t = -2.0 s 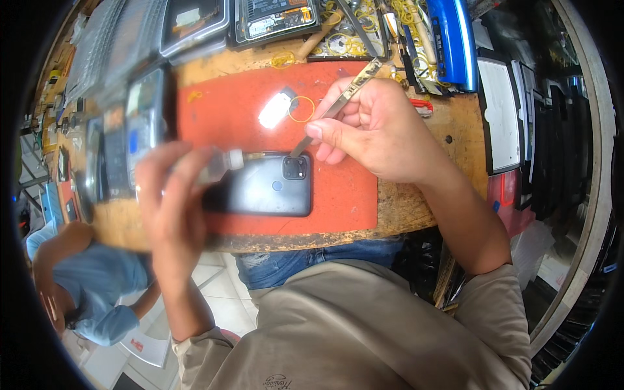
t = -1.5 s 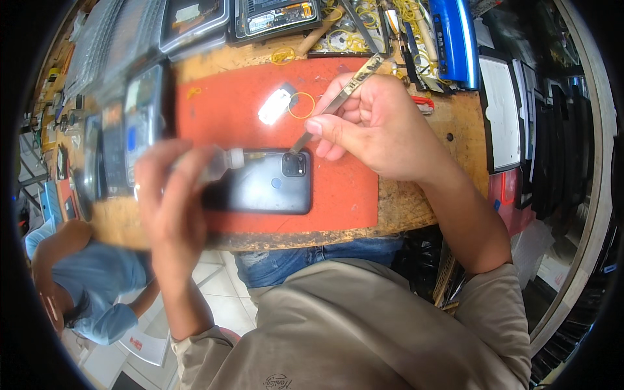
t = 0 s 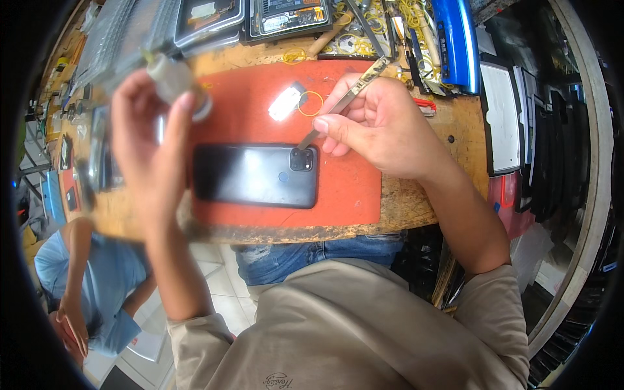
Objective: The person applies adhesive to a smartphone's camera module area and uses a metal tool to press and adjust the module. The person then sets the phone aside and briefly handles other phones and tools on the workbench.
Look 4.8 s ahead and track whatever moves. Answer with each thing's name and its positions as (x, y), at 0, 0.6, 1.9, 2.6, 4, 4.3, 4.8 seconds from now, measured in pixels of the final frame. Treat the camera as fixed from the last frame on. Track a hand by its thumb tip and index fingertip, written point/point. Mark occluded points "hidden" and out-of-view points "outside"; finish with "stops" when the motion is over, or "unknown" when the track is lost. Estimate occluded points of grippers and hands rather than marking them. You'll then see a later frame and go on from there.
small clear squeeze bottle: (181, 88) (203, 83) stops
dark gray smartphone with square camera module: (254, 175) (254, 175) (262, 178) (266, 181) (267, 191) (258, 191) (257, 190)
flat metal pry tool: (343, 102) (344, 101) (355, 109) (355, 112) (367, 151) (370, 194) (355, 200)
left hand: (187, 98)/(160, 72) (250, 159)/(219, 119) (279, 203)/(272, 145) (282, 204)/(272, 154) (286, 206)/(268, 173) (284, 209)/(275, 195) (278, 210)/(279, 201)
right hand: (312, 121)/(320, 124) (310, 128)/(319, 128) (306, 145)/(315, 143) (305, 153)/(315, 151) (306, 189)/(312, 177) (311, 202)/(318, 200) (312, 199)/(319, 202)

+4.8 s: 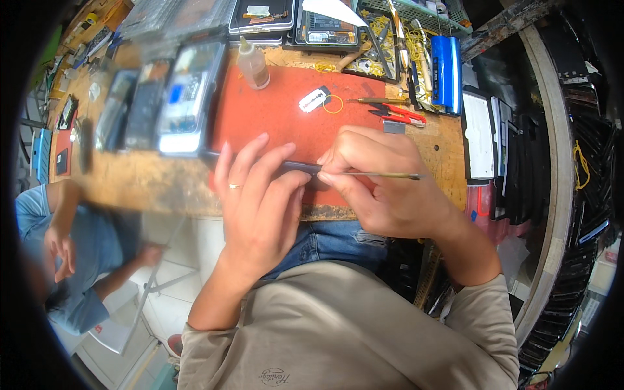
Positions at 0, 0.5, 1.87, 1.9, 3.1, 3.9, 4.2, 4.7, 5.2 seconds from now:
flat metal pry tool: (369, 175) (387, 183) (378, 142) (375, 139) (362, 120) (344, 124) (358, 127) (350, 125) (356, 128)
left hand: (291, 190)/(299, 177) (295, 192)/(298, 181) (295, 190)/(309, 174) (295, 188)/(309, 173) (296, 174)/(307, 163) (296, 180)/(307, 168) (297, 179)/(309, 167) stops
right hand: (332, 174)/(340, 174) (335, 180)/(344, 180) (332, 164)/(341, 164) (333, 162)/(342, 162) (321, 153)/(336, 154) (324, 136)/(335, 136) (334, 141)/(344, 140) (330, 147)/(343, 146) (329, 148)/(343, 145)

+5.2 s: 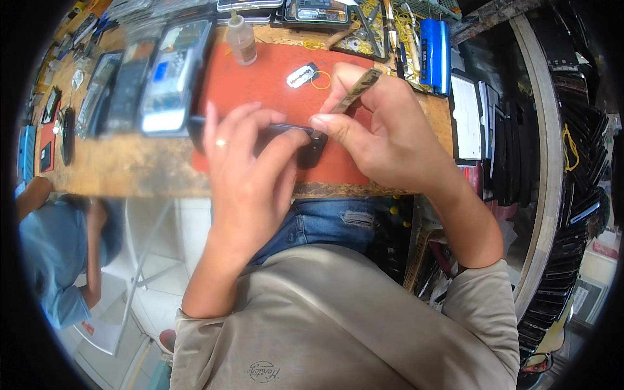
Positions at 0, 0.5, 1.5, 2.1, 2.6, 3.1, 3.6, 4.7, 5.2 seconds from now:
flat metal pry tool: (346, 101) (336, 102) (330, 107) (331, 103) (345, 109) (357, 117) (363, 126) (369, 146) (365, 159)
left hand: (284, 157)/(299, 139) (283, 161)/(298, 143) (281, 166)/(299, 147) (284, 159)/(300, 145) (283, 159)/(297, 146) (281, 161)/(295, 150) (279, 161)/(294, 152) unknown
right hand: (318, 121)/(333, 118) (313, 124)/(330, 118) (306, 118)/(324, 114) (311, 114)/(326, 114) (326, 118)/(336, 119) (333, 121)/(348, 124) (340, 130)/(352, 129) (354, 145)/(366, 146) (358, 160)/(369, 160)

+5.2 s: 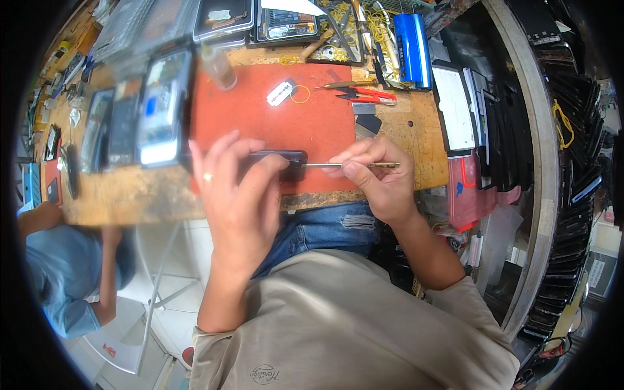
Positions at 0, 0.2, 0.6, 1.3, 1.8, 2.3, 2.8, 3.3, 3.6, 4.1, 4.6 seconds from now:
dark gray smartphone with square camera module: (246, 165) (245, 164) (245, 168) (251, 168) (253, 168) (253, 170) (252, 176) (248, 164) (249, 163) (248, 163) (250, 155)
flat metal pry tool: (351, 165) (349, 167) (335, 140) (252, 125) (247, 124) (224, 134) (240, 142) (314, 124) (326, 142) (325, 148) (346, 94)
left hand: (266, 180)/(279, 163) (266, 182)/(278, 163) (266, 186)/(278, 168) (260, 171)/(251, 165) (257, 172)/(250, 163) (246, 183)/(240, 165) (269, 175)/(246, 164) (288, 173)/(278, 154) (287, 174)/(293, 155) (287, 171)/(287, 159) (287, 157)/(275, 135)
right hand: (345, 166)/(355, 166) (344, 169)/(350, 170) (318, 148)/(325, 147) (262, 142)/(274, 130) (259, 142)/(267, 129) (241, 144)/(243, 139) (256, 156)/(258, 145) (302, 137)/(310, 138) (316, 150)/(315, 150) (317, 158)/(316, 156) (338, 88)/(345, 90)

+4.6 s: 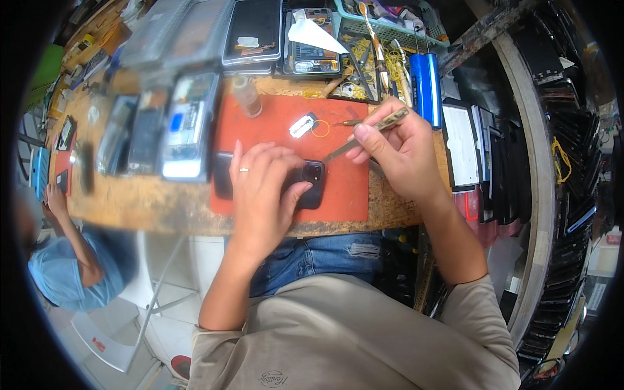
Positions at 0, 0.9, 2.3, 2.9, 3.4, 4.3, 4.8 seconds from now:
dark gray smartphone with square camera module: (270, 181) (267, 198) (70, 171) stops
flat metal pry tool: (366, 136) (389, 134) (369, 167) (345, 114) stops
black smartphone with notched screen: hidden outside outside outside outside (380, 26) (368, 63)
left hand: (304, 186)/(295, 165) (277, 225)/(266, 158) (70, 191)/(72, 190) unknown
right hand: (357, 127)/(363, 128) (390, 131)/(392, 129) (402, 161)/(402, 164) (401, 179)/(410, 160) (336, 24)/(336, 13) outside (404, 46)/(352, 31)

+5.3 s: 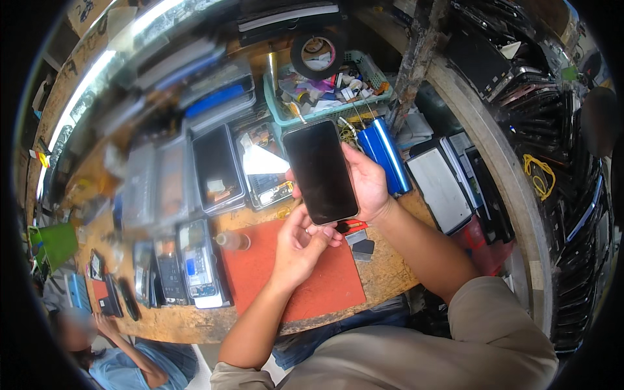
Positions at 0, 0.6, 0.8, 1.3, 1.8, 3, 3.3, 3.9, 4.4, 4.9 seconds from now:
black smartphone with notched screen: (321, 173) (321, 177) (320, 176) (304, 168) (316, 176) (259, 91) (257, 88) (247, 94) stops
white tissue piece: (263, 161) (263, 161) (263, 161) (263, 161) (263, 161) (263, 161) (263, 161) (263, 161) (301, 92) (275, 230)
left hand: (329, 225)/(325, 202) (306, 205)/(323, 205) (298, 206)/(320, 199) (290, 201)/(298, 187) (296, 205)/(304, 192) (337, 199)/(340, 199) (344, 198)/(343, 198) (336, 197)/(338, 208) (353, 205)/(350, 209) (385, 260)/(385, 240)
right hand: (345, 139)/(295, 146) (348, 139)/(295, 149) (347, 138)/(294, 147) (324, 165)/(306, 146) (332, 144)/(329, 150) (262, 62)/(268, 63) (259, 62)/(273, 48) (299, 108)/(309, 108) (309, 95)/(333, 71) (293, 219)/(293, 213)

